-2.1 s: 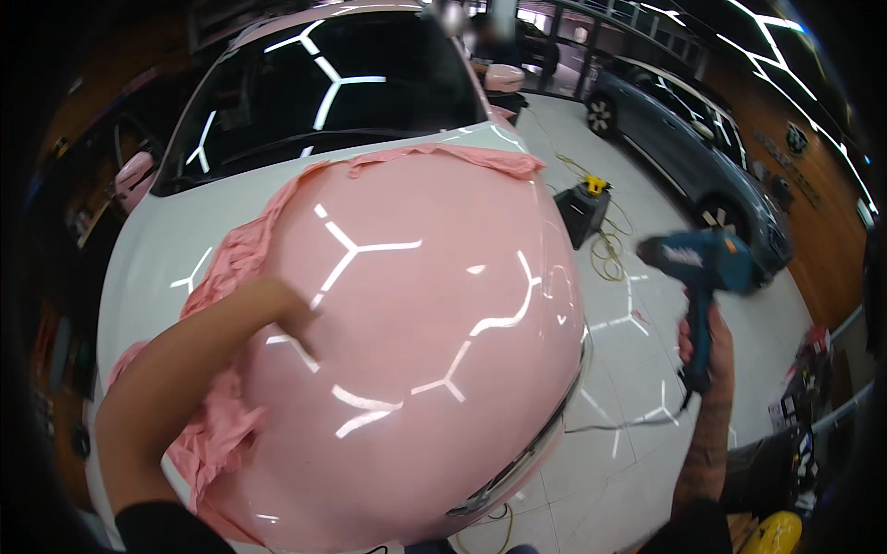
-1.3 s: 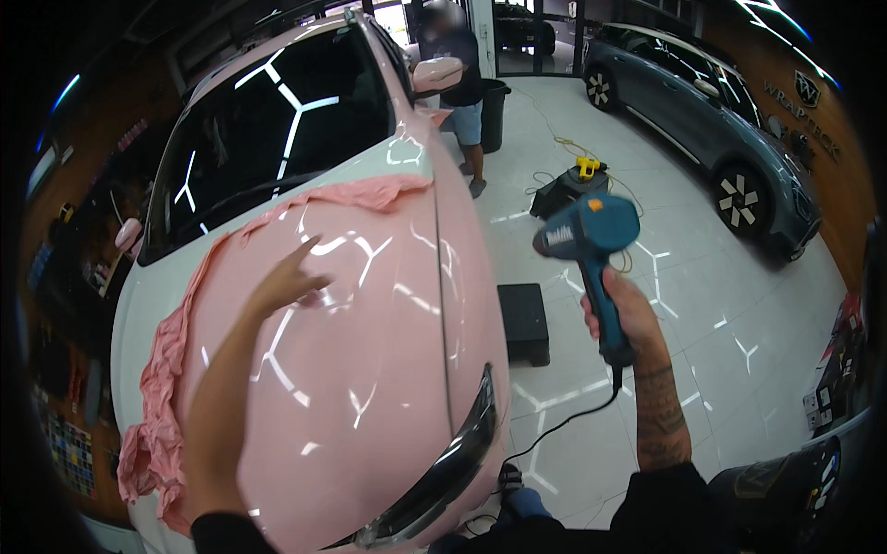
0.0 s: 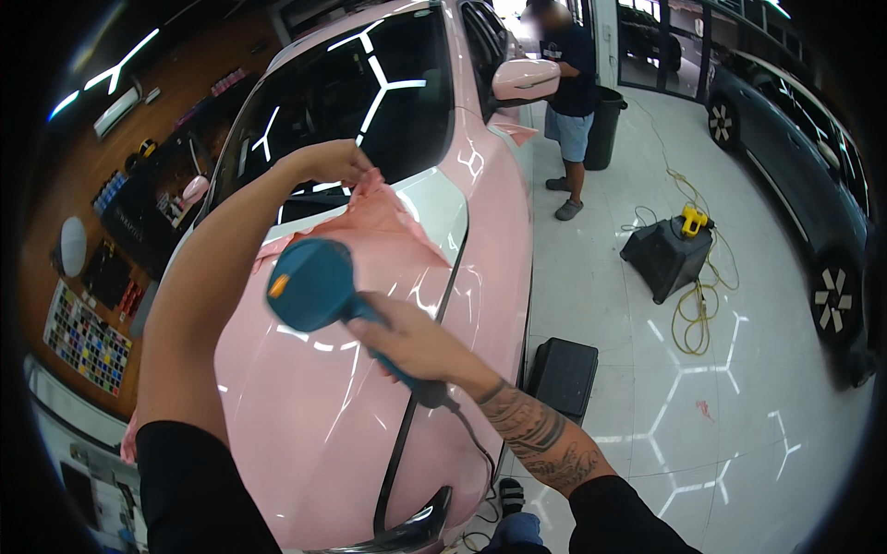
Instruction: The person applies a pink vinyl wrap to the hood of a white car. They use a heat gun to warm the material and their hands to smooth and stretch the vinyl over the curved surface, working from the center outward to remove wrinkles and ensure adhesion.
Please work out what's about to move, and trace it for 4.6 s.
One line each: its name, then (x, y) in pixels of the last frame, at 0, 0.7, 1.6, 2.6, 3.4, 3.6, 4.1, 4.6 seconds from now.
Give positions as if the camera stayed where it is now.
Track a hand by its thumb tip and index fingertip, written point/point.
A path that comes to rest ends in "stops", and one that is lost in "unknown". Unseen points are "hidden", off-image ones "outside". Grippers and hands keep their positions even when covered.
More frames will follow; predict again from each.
teal heat gun: (322, 294) (285, 288) (300, 298) (380, 392) (582, 403) (573, 391) (568, 382) hidden
pink vinyl wrap sheet: (330, 353) (335, 294) (346, 293) (332, 330) (320, 331) (300, 331) (270, 358) (315, 383)
left hand: (361, 181)/(365, 186) (366, 181)/(364, 182) (357, 192)/(364, 191) (348, 211)/(357, 209) (362, 221)/(363, 196) (358, 236)/(355, 200) (327, 271)/(333, 255) (425, 261)/(432, 249)
right hand: (352, 324)/(347, 310) (300, 320)/(318, 307) (324, 327)/(337, 310) (405, 437)/(421, 404) (599, 433)/(590, 412) (571, 412)/(581, 405) (574, 398)/(575, 389) (465, 270)/(475, 227)

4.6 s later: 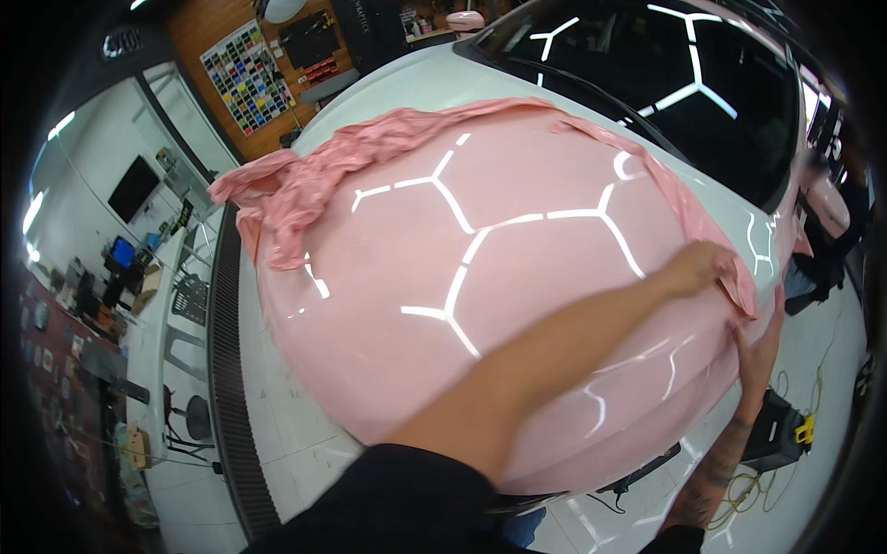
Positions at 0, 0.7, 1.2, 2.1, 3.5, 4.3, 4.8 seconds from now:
pink vinyl wrap sheet: (478, 270) (470, 252) (537, 236) (534, 226) (480, 240) (459, 248) (434, 252)
left hand: (724, 275)/(732, 270) (689, 249)/(709, 259) (715, 250)/(719, 260) (679, 241)/(682, 254) (605, 260)/(616, 275) (561, 269)/(570, 277) (512, 287)/(527, 296)
right hand: (740, 313)/(772, 289) (713, 265)/(728, 246) (719, 273)/(733, 251) (690, 273)/(692, 277) (633, 287)/(632, 295) (586, 303)/(592, 304) (545, 312)/(552, 321)

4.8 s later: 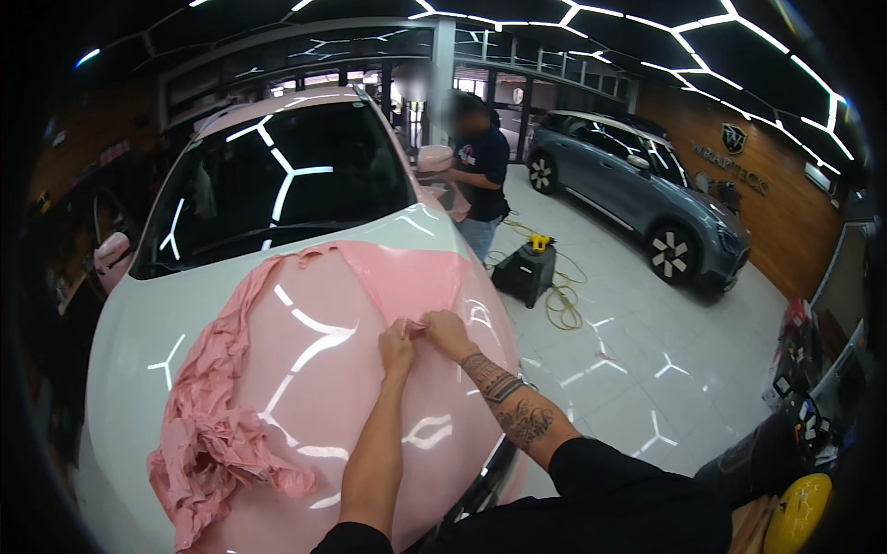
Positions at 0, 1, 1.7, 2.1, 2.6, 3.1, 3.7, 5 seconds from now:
pink vinyl wrap sheet: (340, 374) (329, 377) (357, 353) (348, 363) (346, 372) (341, 365) (332, 380) (324, 379)
left hand: (404, 323)/(410, 322) (394, 336)/(399, 327) (413, 247)/(400, 196) (469, 317)/(459, 287) (470, 309)/(457, 282) (464, 310)/(445, 280) (464, 311)/(446, 281) (455, 286)/(414, 268)
right hand: (420, 320)/(424, 323) (467, 271)/(463, 263) (451, 260)/(457, 241) (453, 247)/(447, 250) (445, 252)/(445, 256) (468, 263)/(467, 242) (450, 265)/(444, 253) (422, 251)/(423, 253)

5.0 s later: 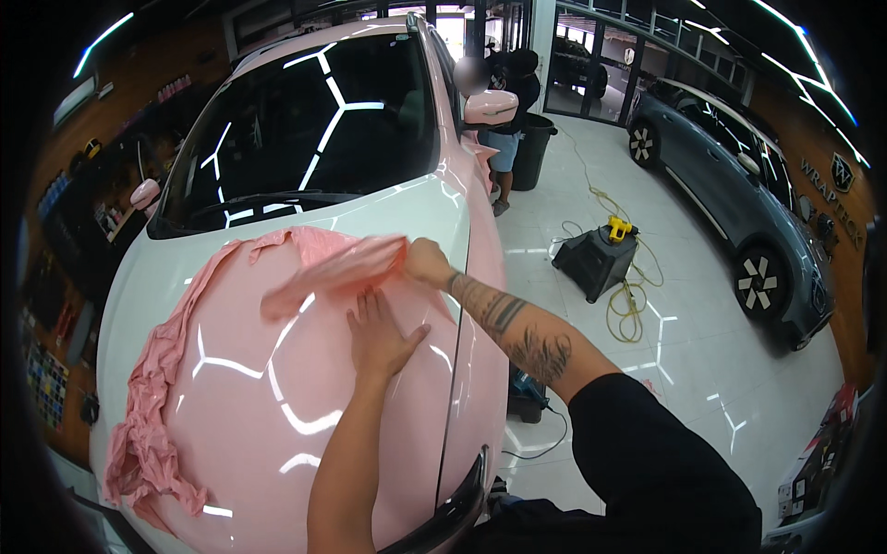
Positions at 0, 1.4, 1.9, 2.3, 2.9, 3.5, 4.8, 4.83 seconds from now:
pink vinyl wrap sheet: (298, 367) (311, 375) (299, 381) (281, 382) (281, 382) (323, 356) (295, 378) (295, 381)
left hand: (426, 328)/(375, 290) (436, 323)/(385, 284) (427, 323)/(375, 284) (406, 323)/(368, 289) (224, 315)/(216, 306) (270, 237)/(275, 223) (284, 319)/(283, 324) (290, 338)/(289, 344)
right hand: (405, 257)/(411, 257) (414, 267)/(420, 268) (445, 280)/(417, 277) (425, 298)/(406, 288) (391, 373)/(375, 342) (358, 387)/(357, 353) (350, 381)/(356, 346) (350, 381)/(356, 346)

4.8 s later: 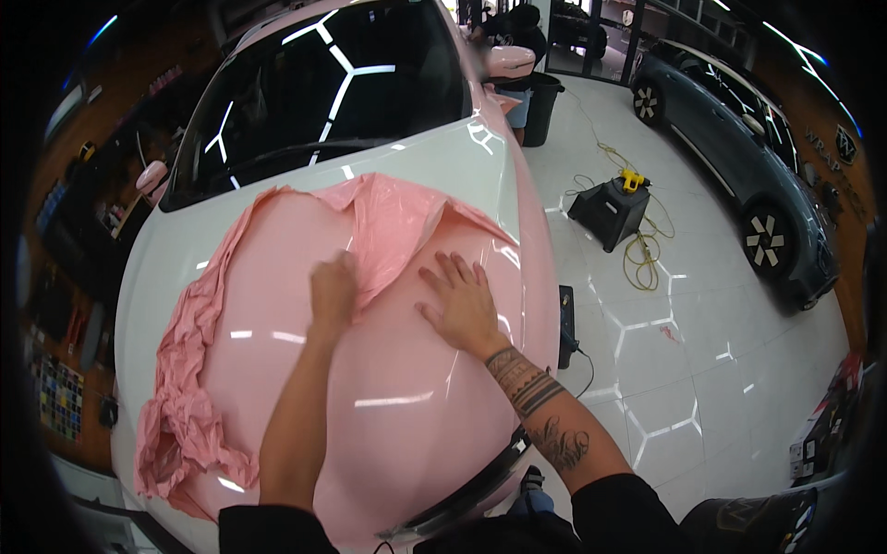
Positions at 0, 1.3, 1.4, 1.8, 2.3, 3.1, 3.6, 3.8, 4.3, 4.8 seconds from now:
pink vinyl wrap sheet: (340, 330) (342, 335) (342, 335) (342, 335) (325, 338) (354, 288) (354, 288) (354, 288) (354, 288) (356, 302)
left hand: (354, 267)/(351, 275) outside/(444, 545) outside/(447, 532) outside/(375, 533) outside/(388, 532) (382, 545)/(373, 523) (471, 410)/(454, 372) (479, 425)/(445, 382) (493, 415)/(468, 383) (337, 207)/(325, 198)
right hand: (420, 305)/(426, 270) outside outside outside (400, 268)/(372, 250) (591, 460)/(549, 456) (552, 398)/(547, 400) (576, 358)/(565, 358) (630, 425)/(619, 424) (728, 297)/(726, 266)

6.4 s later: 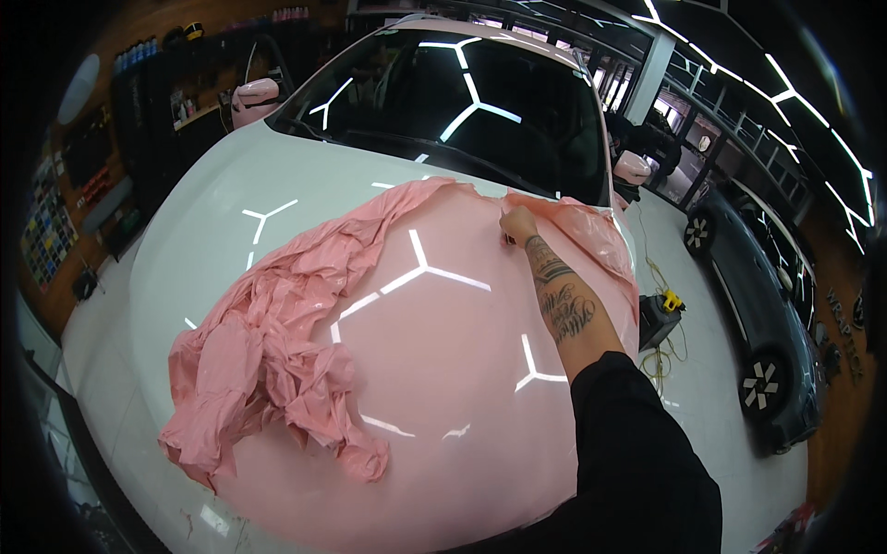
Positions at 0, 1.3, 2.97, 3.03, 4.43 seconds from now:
slim silver utility knife: (504, 222) (445, 528) outside hidden hidden
right hand: (502, 217)/(501, 226) (440, 537)/(443, 545) outside outside (514, 214)/(508, 215)

